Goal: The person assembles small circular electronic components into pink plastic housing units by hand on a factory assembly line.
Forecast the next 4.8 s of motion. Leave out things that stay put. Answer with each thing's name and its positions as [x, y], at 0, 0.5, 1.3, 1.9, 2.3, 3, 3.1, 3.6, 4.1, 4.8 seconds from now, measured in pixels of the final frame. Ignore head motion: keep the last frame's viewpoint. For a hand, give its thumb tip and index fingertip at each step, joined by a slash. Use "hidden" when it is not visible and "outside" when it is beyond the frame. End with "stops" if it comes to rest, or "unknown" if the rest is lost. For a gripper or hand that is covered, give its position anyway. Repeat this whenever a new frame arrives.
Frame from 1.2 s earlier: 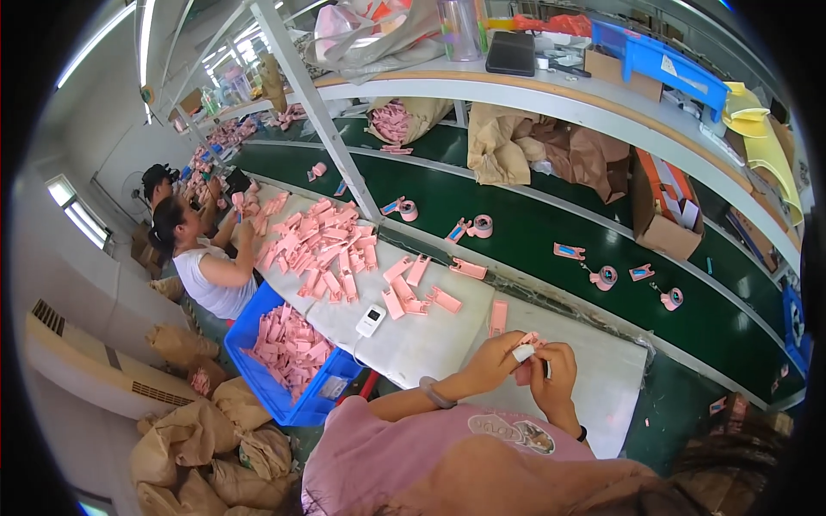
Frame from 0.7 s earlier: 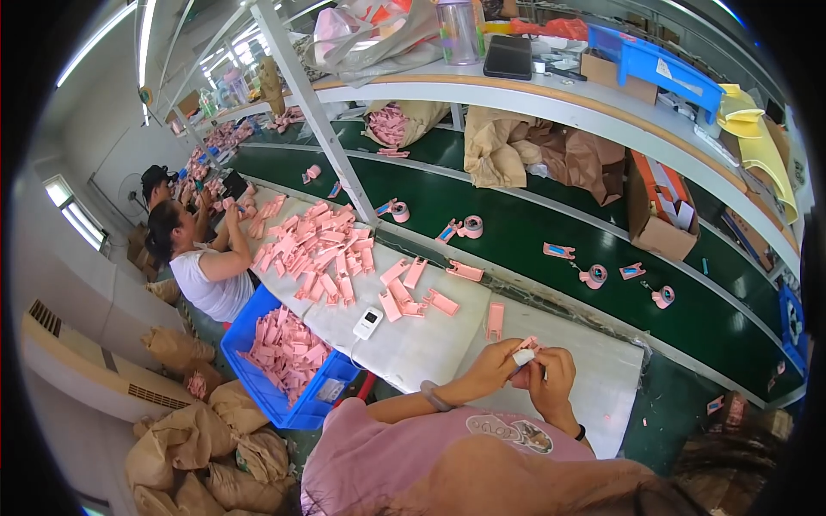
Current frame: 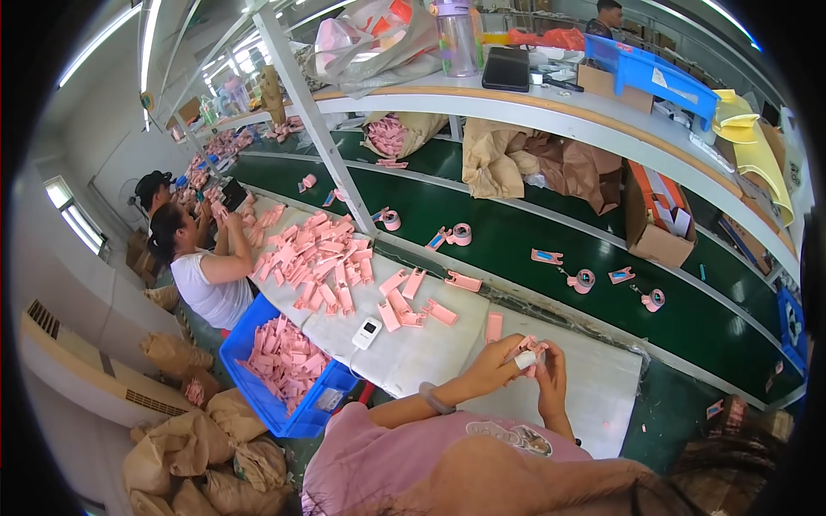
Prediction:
pink fan housing with wired blue battery: [533, 357] [554, 352] [557, 351] [553, 346] [524, 318] [475, 237] stops
gray plastic bag with red dragonfly print: [376, 46] [376, 46] [376, 46] [376, 46] [376, 46] [376, 46] [376, 46] [370, 47] [377, 45] [394, 38]
left hand: [530, 356]/[535, 348] [507, 355]/[510, 348] [508, 357]/[508, 356] [507, 352]/[506, 356] [487, 319]/[491, 313] [453, 249]/[443, 241] [443, 235]/[438, 224] [325, 94]/[337, 93] [339, 75]/[354, 83] [319, 3]/[337, 1]
right hand: [538, 363]/[548, 342] [534, 367]/[566, 333] [531, 374]/[564, 336] [529, 367]/[558, 332] [513, 324]/[522, 312] [502, 307]/[505, 298] [513, 325]/[514, 318] [521, 365]/[521, 361] [498, 365]/[497, 366] [487, 376]/[486, 378]

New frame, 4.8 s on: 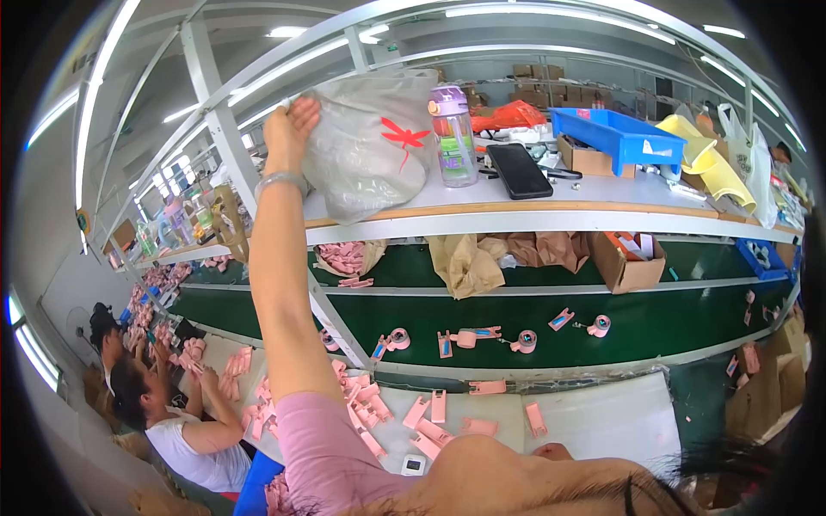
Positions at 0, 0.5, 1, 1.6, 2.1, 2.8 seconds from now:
gray plastic bag with red dragonfly print: [365, 144] [367, 140] [374, 170] [374, 170] [374, 170] hidden
pink fan housing with wired blue battery: [524, 342] [524, 342] [524, 342] [524, 342] [524, 342] [524, 412]
left hand: [279, 101]/[299, 99] [351, 103]/[330, 83] [341, 344]/[440, 365] [446, 457]/[528, 505] [505, 430]/[514, 418] [496, 422]/[479, 397]
right hand: [535, 457]/[534, 459] [539, 454]/[538, 455] [533, 454]/[533, 457] [531, 452]/[528, 451] [486, 370]/[484, 364] [500, 383]/[498, 386]

